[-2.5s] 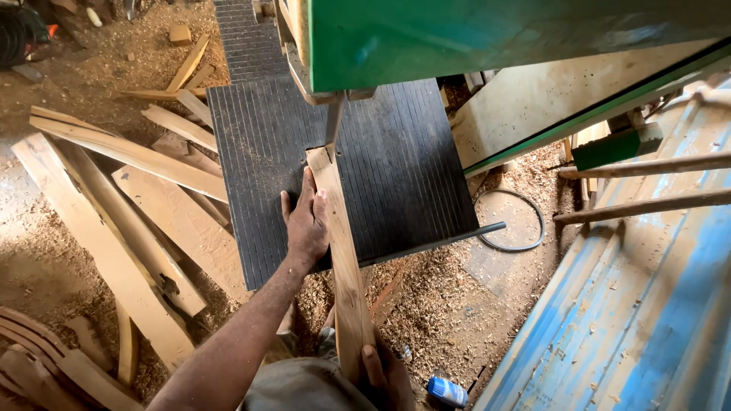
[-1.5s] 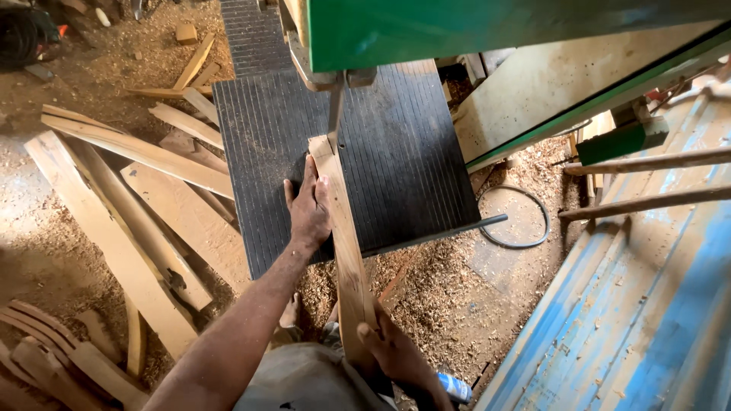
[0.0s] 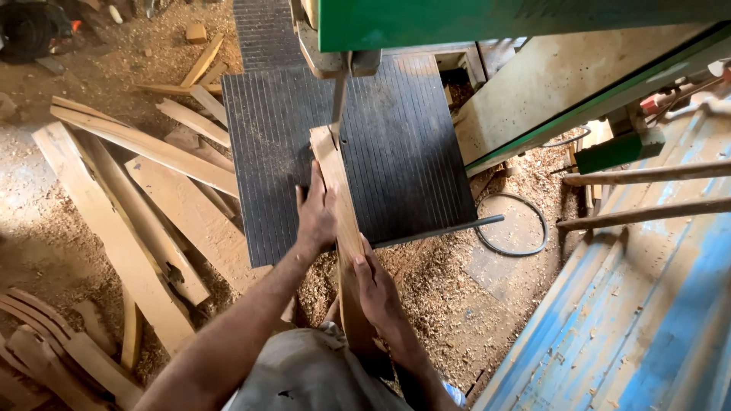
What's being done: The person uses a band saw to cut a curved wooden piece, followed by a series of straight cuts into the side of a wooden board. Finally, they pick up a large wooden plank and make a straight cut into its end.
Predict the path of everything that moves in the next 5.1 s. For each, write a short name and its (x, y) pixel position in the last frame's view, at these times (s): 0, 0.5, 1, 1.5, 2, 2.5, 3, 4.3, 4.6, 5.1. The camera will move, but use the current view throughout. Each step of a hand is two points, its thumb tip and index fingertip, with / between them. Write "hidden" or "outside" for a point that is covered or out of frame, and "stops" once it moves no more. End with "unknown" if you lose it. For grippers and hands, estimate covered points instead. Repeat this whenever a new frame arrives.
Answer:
right hand: (361, 256)/(362, 238) (361, 253)/(362, 235) (359, 253)/(358, 233) (359, 252)/(358, 231) (360, 250)/(359, 229) (361, 248)/(358, 228) (327, 275)/(368, 244) (335, 273)/(365, 238) stops

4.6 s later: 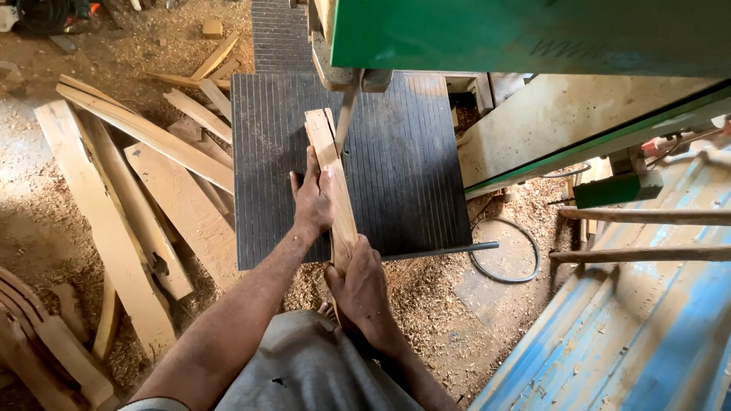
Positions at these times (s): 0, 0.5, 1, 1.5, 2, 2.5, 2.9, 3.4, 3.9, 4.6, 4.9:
right hand: (329, 267)/(360, 237) (328, 268)/(363, 238) (326, 263)/(358, 235) (332, 267)/(361, 237) (329, 262)/(363, 233) (328, 260)/(362, 230) (329, 262)/(362, 233) (329, 256)/(361, 227) (328, 257)/(360, 228) (330, 255)/(359, 229) (331, 250)/(358, 233)

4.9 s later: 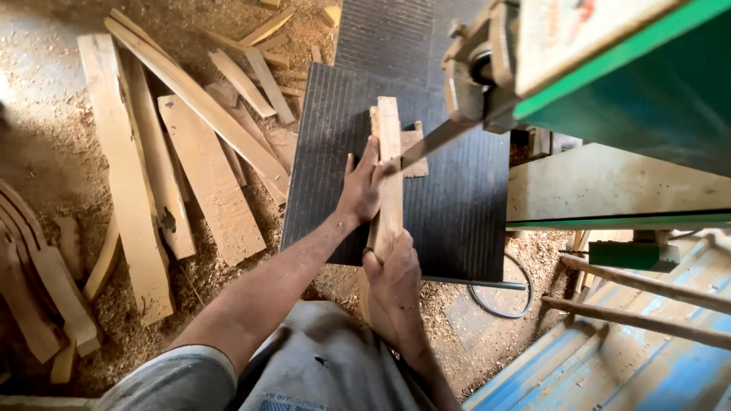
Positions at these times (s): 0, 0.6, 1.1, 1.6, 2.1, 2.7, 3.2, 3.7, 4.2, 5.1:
left hand: (380, 164)/(369, 136) (381, 199)/(371, 166) (380, 198)/(371, 164) (381, 196)/(372, 165) (381, 196)/(373, 164) (382, 195)/(374, 164) stops
right hand: (369, 252)/(397, 238) (367, 249)/(398, 228) (369, 248)/(396, 229) (369, 248)/(399, 225) (368, 247)/(400, 226) (367, 245)/(399, 226) (368, 244)/(399, 223) stops

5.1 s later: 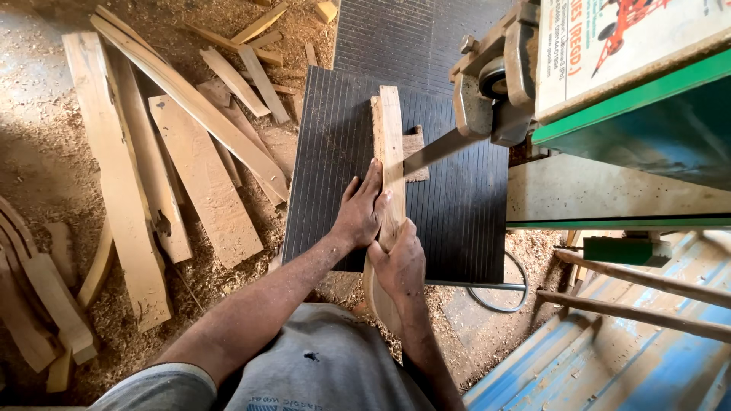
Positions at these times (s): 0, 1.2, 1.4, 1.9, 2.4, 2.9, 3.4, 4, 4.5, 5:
curved wooden piece: (394, 200) (394, 196) (395, 196) (396, 194) (395, 192) (395, 191) (393, 187) stops
left hand: (385, 193)/(376, 163) (385, 189)/(376, 160) (386, 188)/(377, 160) (385, 188)/(377, 158) (385, 186)/(378, 157) (384, 183)/(378, 155) (385, 181)/(377, 153) (384, 180)/(377, 151) (384, 179)/(372, 147) (382, 173)/(373, 143)
right hand: (373, 244)/(404, 222) (374, 240)/(404, 219) (375, 241)/(406, 219) (375, 239)/(405, 217) (374, 236)/(403, 217) (375, 236)/(403, 215) (370, 230)/(399, 216) (374, 228)/(399, 214) (359, 244)/(413, 209) (368, 283)/(410, 261)

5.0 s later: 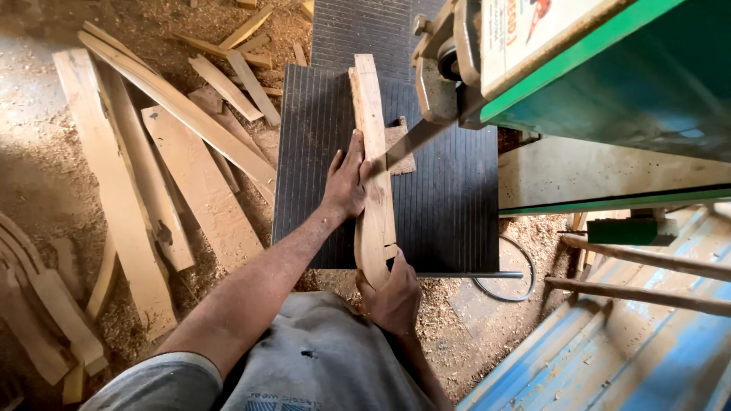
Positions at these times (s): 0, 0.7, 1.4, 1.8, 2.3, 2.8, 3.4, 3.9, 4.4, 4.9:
curved wooden piece: (377, 171) (377, 169) (376, 167) (373, 165) (371, 163) stops
left hand: (367, 161)/(357, 132) (366, 159)/(359, 132) (364, 159)/(353, 128) (361, 171)/(349, 142) (365, 210)/(355, 177) (365, 209)/(355, 176) (356, 201)/(344, 168) (370, 208)/(356, 173) stops
right hand: (358, 272)/(399, 249) (358, 272)/(401, 247) (357, 269)/(401, 242) (362, 267)/(402, 240) (361, 268)/(402, 239) (361, 269)/(403, 239) (364, 272)/(420, 234) (361, 267)/(406, 230) stops

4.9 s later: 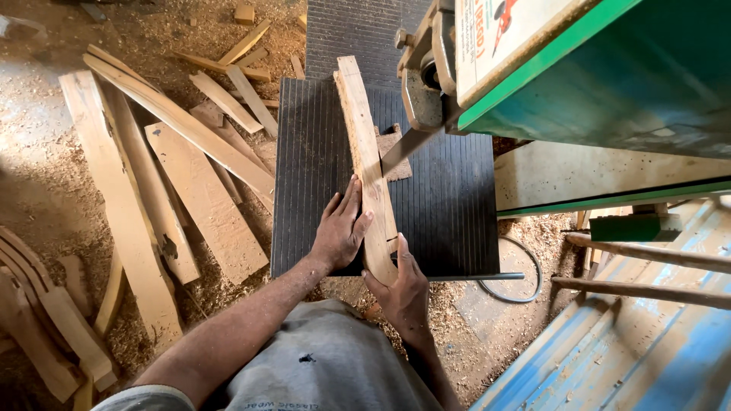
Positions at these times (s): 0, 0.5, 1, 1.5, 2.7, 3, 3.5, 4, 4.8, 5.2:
curved wooden piece: (368, 168) (369, 167) (369, 164) (369, 162) (365, 157) (364, 156) stops
left hand: (368, 214)/(354, 181) (365, 211)/(352, 177) (363, 209)/(354, 177) (364, 206)/(355, 174) (363, 202)/(353, 171) (363, 201)/(353, 171) (361, 200)/(348, 170) (360, 198)/(347, 168) stops
right hand: (363, 273)/(405, 237) (361, 270)/(402, 234) (360, 267)/(402, 233) (360, 266)/(402, 229) (362, 262)/(402, 225) (363, 260)/(403, 223) (364, 259)/(402, 219) (363, 258)/(402, 221) (363, 255)/(399, 217) (362, 253)/(399, 216)

